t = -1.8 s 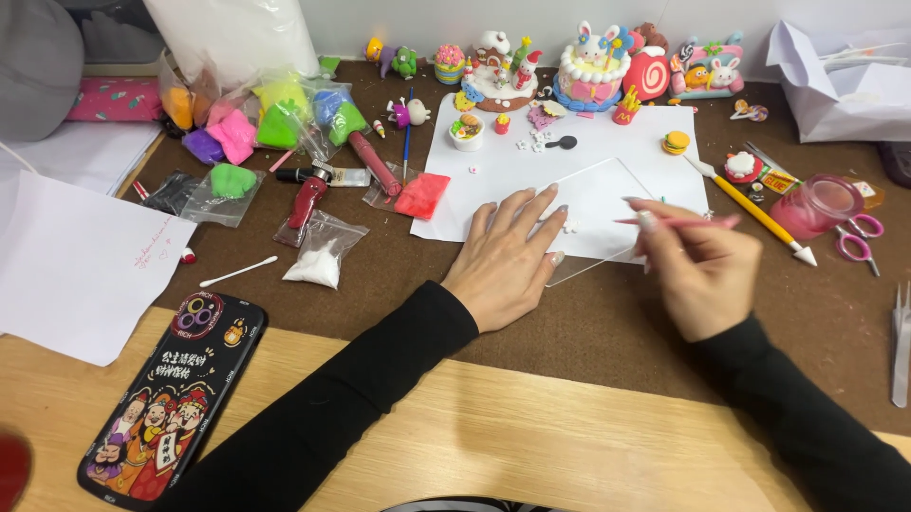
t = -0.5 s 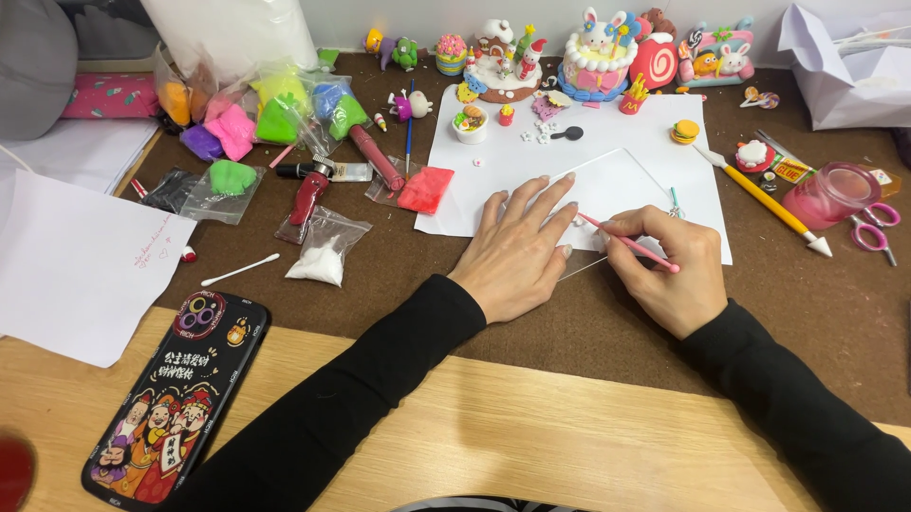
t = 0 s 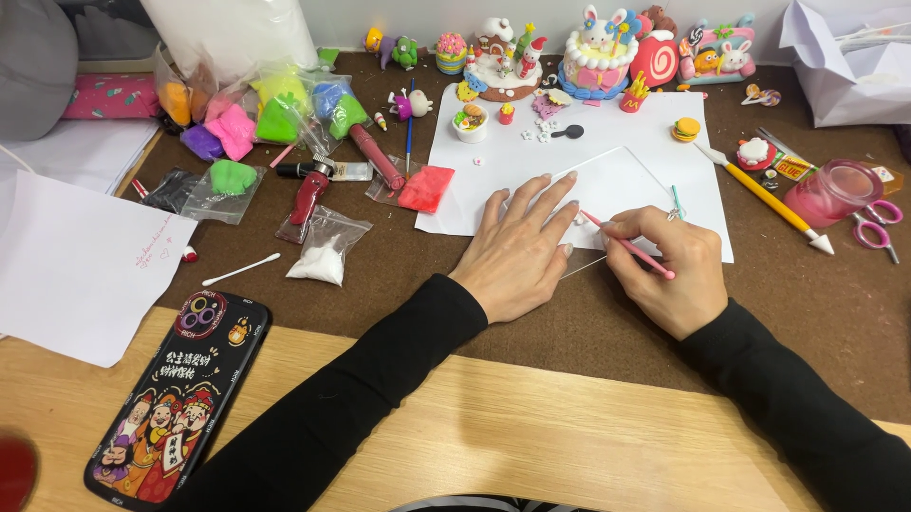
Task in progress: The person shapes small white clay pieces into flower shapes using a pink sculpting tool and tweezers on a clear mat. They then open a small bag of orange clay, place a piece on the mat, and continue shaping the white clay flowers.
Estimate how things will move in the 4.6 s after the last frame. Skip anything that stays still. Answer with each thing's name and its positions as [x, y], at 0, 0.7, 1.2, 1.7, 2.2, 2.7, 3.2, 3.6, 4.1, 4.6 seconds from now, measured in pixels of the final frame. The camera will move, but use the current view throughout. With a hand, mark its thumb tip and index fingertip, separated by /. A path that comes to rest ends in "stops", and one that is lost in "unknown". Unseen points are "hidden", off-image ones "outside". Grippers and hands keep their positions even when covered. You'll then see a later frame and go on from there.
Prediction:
pink sculpting tool: [626, 243] [616, 251] [639, 259] [615, 252] [612, 256] [601, 265] [621, 265] [620, 252] [609, 257] [607, 263]
right hand: [606, 237]/[610, 235] [599, 244]/[605, 248] [618, 248]/[623, 251] [599, 242]/[606, 250] [597, 244]/[603, 253] [602, 251]/[601, 265] [606, 249]/[613, 262] [608, 238]/[612, 248] [598, 245]/[603, 255] [596, 251]/[602, 264]

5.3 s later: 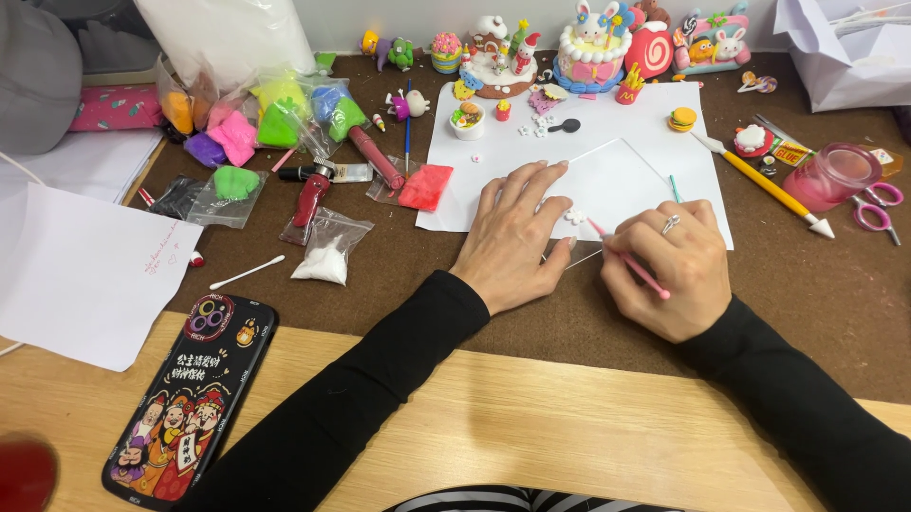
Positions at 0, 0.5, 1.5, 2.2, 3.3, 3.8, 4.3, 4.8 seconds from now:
pink sculpting tool: [628, 257] [620, 256] [639, 181] [637, 181] [755, 173] [727, 212] [747, 213] [747, 213]
small bag of white clay: [330, 249] [330, 249] [330, 249] [330, 249] [330, 249] [330, 249] [330, 249] [354, 238]
left hand: [567, 242]/[567, 208] [566, 242]/[576, 204] [567, 242]/[577, 205] [567, 242]/[578, 212] [456, 159]/[459, 178] [489, 193]/[475, 211] [571, 239]/[569, 183] [402, 210]/[352, 190]
right hand: [607, 242]/[613, 256] [603, 242]/[608, 253] [613, 180]/[610, 193] [610, 179]/[607, 192] [722, 171]/[754, 208] [702, 206]/[734, 247] [572, 259]/[562, 205] [588, 239]/[562, 203]

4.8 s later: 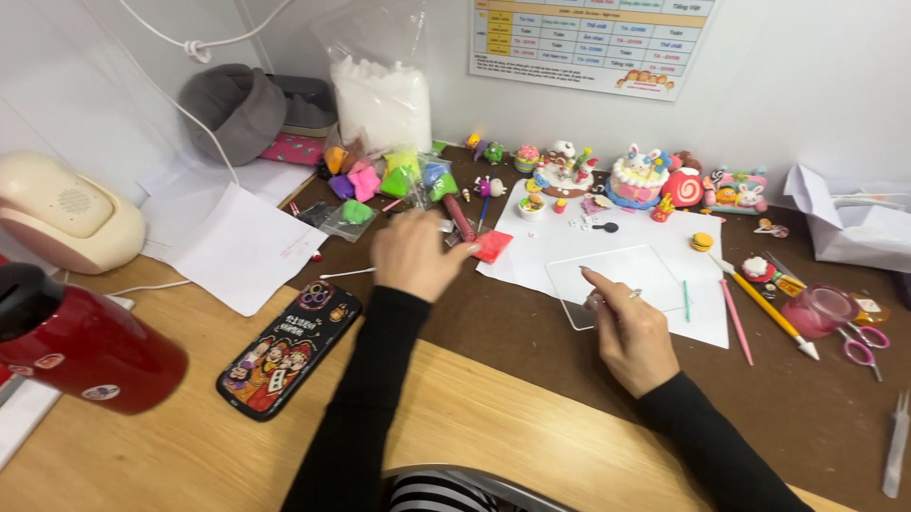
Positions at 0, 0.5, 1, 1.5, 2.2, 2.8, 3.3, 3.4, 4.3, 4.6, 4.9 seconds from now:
small bag of white clay: [426, 270] [446, 267] [561, 304] [566, 305] [584, 318] [577, 320] [579, 329] [583, 326] [581, 320] [585, 321] [574, 303]
left hand: [470, 254]/[440, 233] [458, 289]/[426, 259] [547, 321]/[563, 286] [551, 320]/[565, 287] [591, 320]/[580, 344] [571, 312]/[573, 332] [585, 320]/[577, 340] [590, 315]/[588, 338] [588, 336]/[591, 297] [597, 333]/[592, 291] [592, 331]/[583, 275]
right hand: [600, 306]/[585, 274] [606, 296]/[595, 289] [597, 310]/[586, 311] [595, 322]/[585, 316] [582, 328]/[574, 329] [580, 326]/[578, 330] [580, 325]/[582, 345] [587, 323]/[585, 343] [636, 298]/[623, 281] [605, 305]/[600, 249] [593, 313]/[593, 307]

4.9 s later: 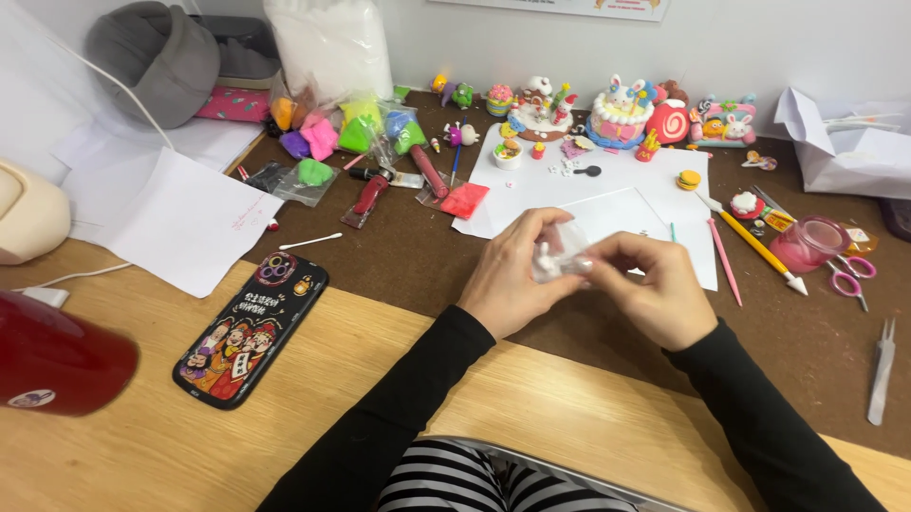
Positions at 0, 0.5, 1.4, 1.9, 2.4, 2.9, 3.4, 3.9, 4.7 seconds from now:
small bag of white clay: [559, 253] [549, 269] [516, 294] [426, 264] [355, 223] stops
small bag of orange clay: [282, 111] [282, 111] [282, 111] [282, 111] [282, 113] [273, 109] [337, 77] [535, 279] [565, 291]
left hand: [580, 282]/[568, 221] [552, 235]/[552, 238] [533, 269]/[528, 272] [448, 251]/[450, 251] [288, 97]/[256, 104] [270, 111]/[251, 108] [307, 66]/[328, 52] [536, 251]/[537, 268] [546, 247]/[537, 242]
right hand: [580, 262]/[580, 255] [591, 263]/[595, 281] [543, 300]/[544, 317] [538, 295]/[529, 321] [526, 304]/[522, 329] [522, 302]/[521, 324] [535, 285]/[531, 302] [585, 260]/[575, 265] [584, 290]/[580, 300]

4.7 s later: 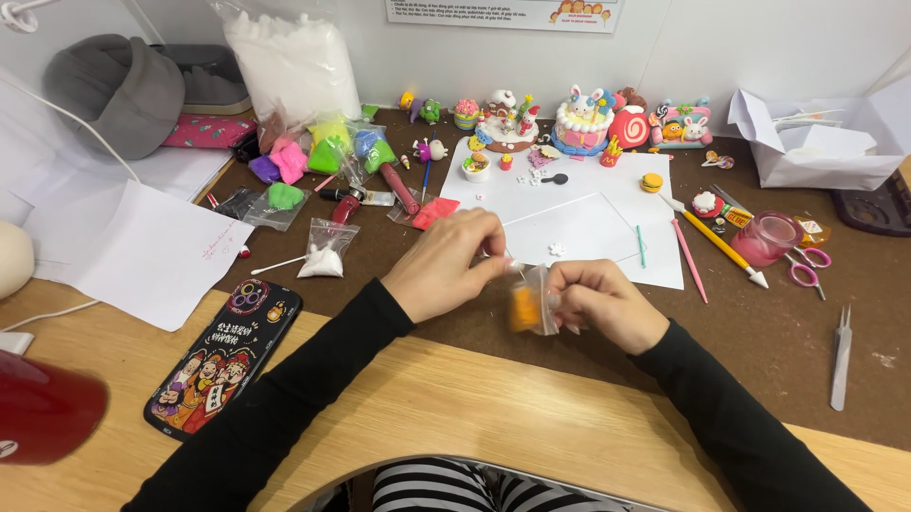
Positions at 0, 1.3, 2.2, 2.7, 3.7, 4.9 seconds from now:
small bag of orange clay: [531, 303] [546, 266] [529, 280] [432, 256] [391, 244] [391, 244]
tiny orange clay piece: hidden hidden hidden [592, 236] [574, 279] [574, 279]
left hand: [508, 261]/[499, 258] [556, 283]/[530, 289] [513, 295]/[532, 255] [426, 278]/[416, 244] [522, 236]/[530, 226] [502, 214]/[511, 210]
right hand: [550, 300]/[547, 310] [559, 276]/[567, 272] [549, 284]/[545, 292] [603, 234]/[602, 231] [633, 209]/[623, 227] [600, 229]/[595, 221]

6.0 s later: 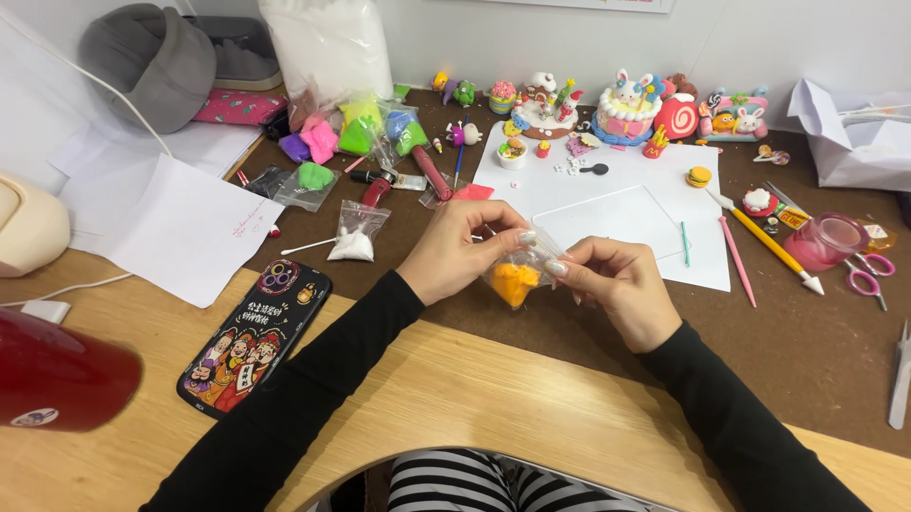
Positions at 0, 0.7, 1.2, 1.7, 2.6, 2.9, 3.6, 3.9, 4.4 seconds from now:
small bag of orange clay: [520, 273] [521, 284] [454, 263] [406, 235] stops
tiny orange clay piece: [620, 275] [620, 275] [620, 275] [635, 264] [632, 237] hidden hidden hidden hidden
left hand: [530, 233]/[531, 236] [539, 252]/[541, 253] [479, 225]/[476, 230] [585, 258]/[565, 195] [585, 261]/[562, 214] stops
right hand: [552, 266]/[553, 270] [549, 271]/[550, 274] [640, 243]/[645, 233] [637, 259]/[639, 253] [642, 243]/[639, 238] [638, 260]/[628, 242] [637, 268]/[628, 252] [646, 262]/[634, 247] [642, 269]/[628, 254]

